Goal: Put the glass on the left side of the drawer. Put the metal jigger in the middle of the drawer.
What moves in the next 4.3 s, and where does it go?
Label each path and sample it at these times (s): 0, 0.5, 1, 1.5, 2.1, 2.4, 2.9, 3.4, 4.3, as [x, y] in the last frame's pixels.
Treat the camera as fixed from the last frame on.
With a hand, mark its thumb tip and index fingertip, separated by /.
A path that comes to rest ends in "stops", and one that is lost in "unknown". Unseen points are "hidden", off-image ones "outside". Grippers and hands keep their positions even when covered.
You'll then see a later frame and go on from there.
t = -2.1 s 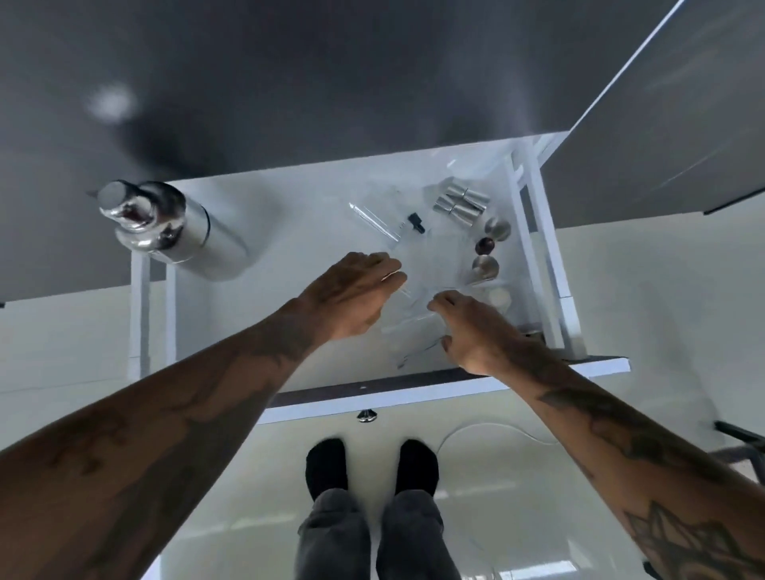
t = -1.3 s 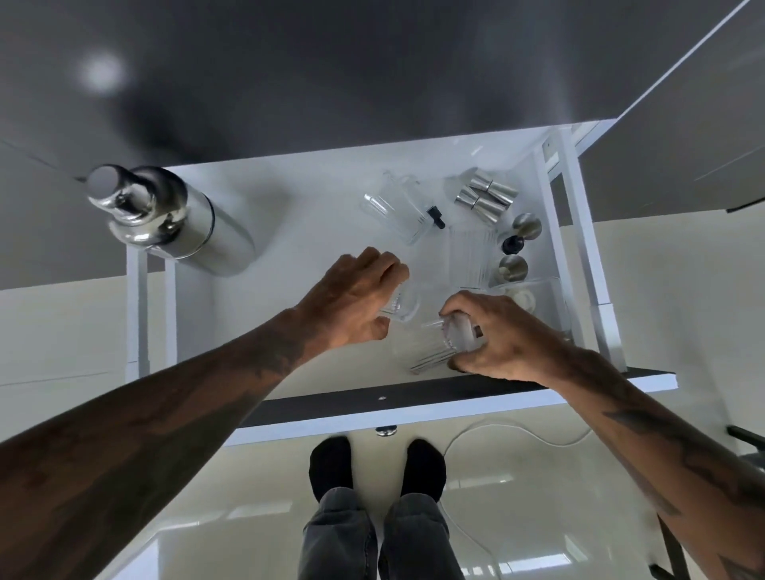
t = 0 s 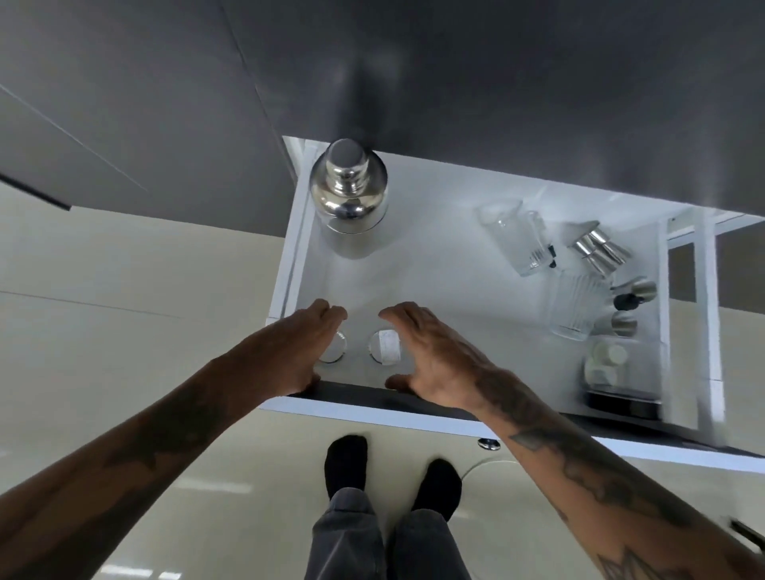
clear ribbed glass: [514, 237] [514, 237] [501, 224] [521, 269] [345, 272] [335, 287] [336, 305] stops
clear ribbed glass: [573, 304] [573, 304] [567, 301] [561, 298] [428, 272] [399, 290] [387, 303] stops
left hand: [317, 380]/[344, 323] [525, 263]/[554, 240] [517, 263]/[548, 249] [501, 277]/[527, 250] [360, 307]/[336, 247] [353, 313]/[324, 260] [361, 333]/[333, 282] [538, 300]/[535, 289] [667, 322]/[625, 303]
right hand: [384, 381]/[379, 312] [593, 330]/[594, 292] [598, 337]/[554, 294] [579, 318]/[564, 279] [413, 296]/[428, 248] [377, 306]/[404, 279] [362, 315]/[400, 287] [667, 320]/[667, 300] [649, 312]/[639, 275]

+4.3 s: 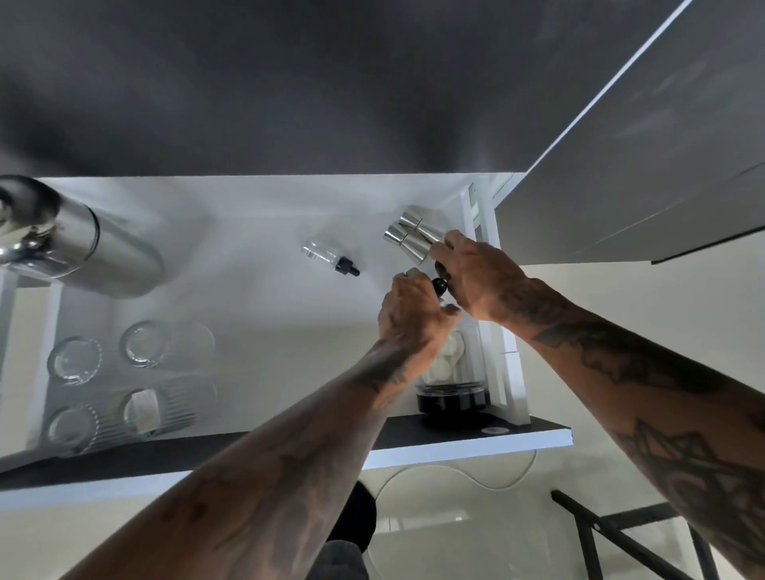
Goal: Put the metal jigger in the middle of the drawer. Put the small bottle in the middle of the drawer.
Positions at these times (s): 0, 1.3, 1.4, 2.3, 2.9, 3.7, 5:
steel jigger: hidden [259, 404] [258, 409] [246, 419] stops
steel jigger: [406, 242] [406, 242] [406, 242] [417, 251] [387, 254] [219, 371] hidden
steel jigger: [421, 227] [421, 227] [421, 227] [428, 232] [410, 213] [250, 372] [245, 379]
small dropper bottle with black cap: [331, 257] [331, 257] [331, 257] [331, 257] [331, 257] [331, 257] [297, 290]
small dropper bottle with black cap: [439, 286] [439, 286] [439, 286] [439, 286] [439, 286] [439, 286] [417, 283]
left hand: [461, 300]/[425, 288] [178, 420]/[192, 415] [177, 421]/[189, 418] [391, 259]/[413, 242] [379, 271]/[384, 246] [201, 387]/[208, 360] [302, 301]/[299, 288]
right hand: [453, 292]/[436, 256] [263, 420]/[237, 392] [266, 416]/[232, 396] [444, 222]/[447, 204] [419, 221]/[419, 201] [252, 392]/[219, 362] [416, 295]/[418, 282]

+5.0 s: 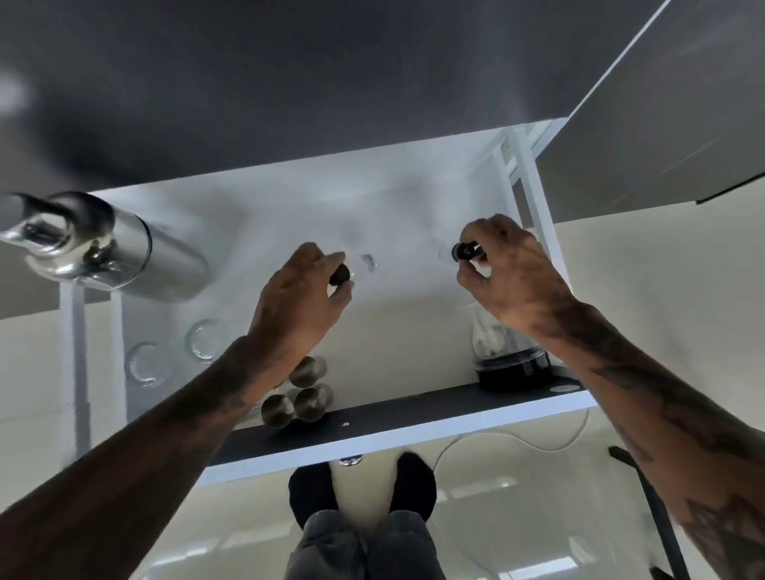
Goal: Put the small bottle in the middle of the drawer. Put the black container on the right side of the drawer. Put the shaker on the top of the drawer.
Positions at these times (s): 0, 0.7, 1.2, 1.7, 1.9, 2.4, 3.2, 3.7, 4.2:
small dropper bottle with black cap: [343, 273] [339, 393] [336, 396] stops
small dropper bottle with black cap: [461, 251] [364, 390] [360, 402] stops
clear jar with black lid: [504, 352] [504, 352] [504, 352] [504, 352] [494, 342] [433, 301] [355, 349] [352, 350] [349, 351]
steel cocktail shaker: [98, 245] [98, 245] [98, 245] [98, 245] [98, 245] [98, 245] [98, 245] [76, 256] [231, 270]
left hand: [350, 283]/[344, 271] [328, 377]/[333, 381] [326, 401]/[337, 395] [463, 382]/[449, 388] [472, 384]/[462, 376] [414, 300]/[399, 275] [325, 333]/[317, 322] [147, 314]/[94, 276] [173, 302]/[173, 272]
right hand: [463, 263]/[465, 249] [367, 393]/[345, 374] [383, 394]/[352, 385] [542, 368]/[481, 321] [546, 350]/[454, 301] [444, 320]/[433, 252] [354, 358]/[370, 316] outside [280, 249]/[276, 240]

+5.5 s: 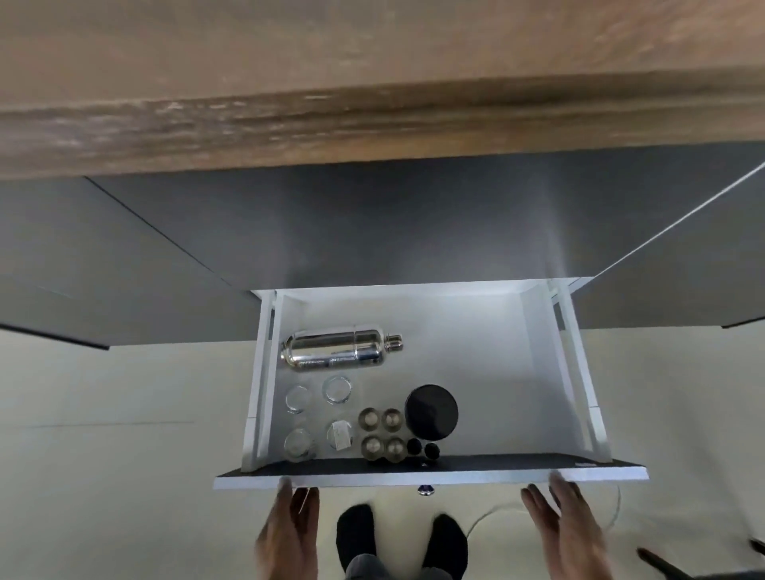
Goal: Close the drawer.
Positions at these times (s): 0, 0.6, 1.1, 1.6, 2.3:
white drawer with dark front: [424, 383] [422, 380] [416, 339] [412, 300] [412, 301]
left hand: [302, 475]/[289, 471] [350, 544]/[338, 477] [346, 459]/[342, 399] [353, 384]/[330, 323] [362, 341]/[328, 285]
right hand: [549, 478]/[554, 477] [507, 526]/[515, 474] [490, 434]/[504, 391] [456, 348]/[494, 304] [449, 325]/[478, 281]

